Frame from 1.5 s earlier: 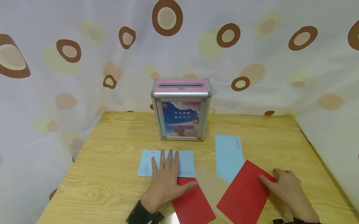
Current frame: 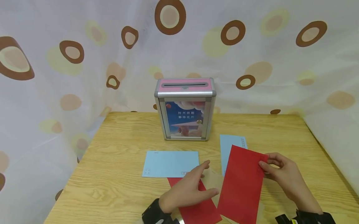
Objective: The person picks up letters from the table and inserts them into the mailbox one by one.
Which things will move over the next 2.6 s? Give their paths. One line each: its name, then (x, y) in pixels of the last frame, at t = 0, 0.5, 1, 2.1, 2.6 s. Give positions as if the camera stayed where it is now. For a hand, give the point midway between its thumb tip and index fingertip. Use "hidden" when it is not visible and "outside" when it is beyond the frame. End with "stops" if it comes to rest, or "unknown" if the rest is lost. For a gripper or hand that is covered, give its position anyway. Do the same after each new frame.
red envelope: (243, 185) (238, 182) (237, 178) (207, 119) (199, 79)
left hand: (217, 172) (225, 179) (226, 180) (195, 115) (184, 75)
right hand: (260, 158) (254, 155) (251, 153) (220, 126) (210, 84)

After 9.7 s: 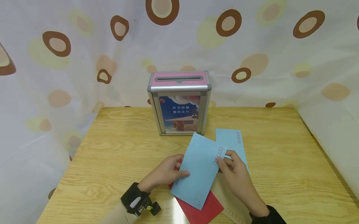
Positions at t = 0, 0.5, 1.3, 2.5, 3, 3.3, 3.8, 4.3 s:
light blue envelope: (199, 170) (198, 160) (192, 139) (175, 102) (177, 86) (175, 79) (171, 75) (171, 71)
left hand: (194, 167) (196, 163) (190, 148) (178, 97) (174, 83) (172, 78) (170, 76) (170, 72)
right hand: (221, 155) (219, 145) (212, 123) (203, 94) (203, 78) (201, 73) (194, 71) (192, 67)

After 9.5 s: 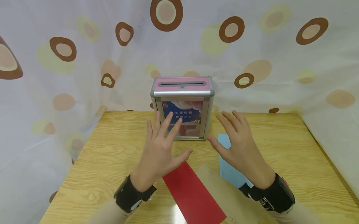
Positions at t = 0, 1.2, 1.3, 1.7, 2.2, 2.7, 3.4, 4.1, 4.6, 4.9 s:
red envelope: (193, 195) (193, 195) (193, 195) (193, 195) (195, 196) (194, 195) (190, 187) (190, 177) (191, 146) (193, 142)
left hand: (190, 135) (184, 177) (183, 179) (184, 179) (184, 179) (182, 176) (178, 156) (188, 165) (190, 164) (187, 157)
right hand: (216, 127) (211, 187) (211, 188) (211, 195) (211, 195) (210, 199) (207, 194) (207, 183) (208, 157) (211, 137)

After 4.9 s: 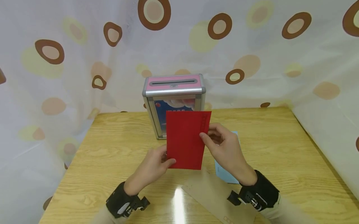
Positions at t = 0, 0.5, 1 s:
red envelope: (187, 139) (180, 122) (176, 92)
left hand: (182, 155) (175, 135) (167, 104)
right hand: (204, 134) (200, 110) (203, 83)

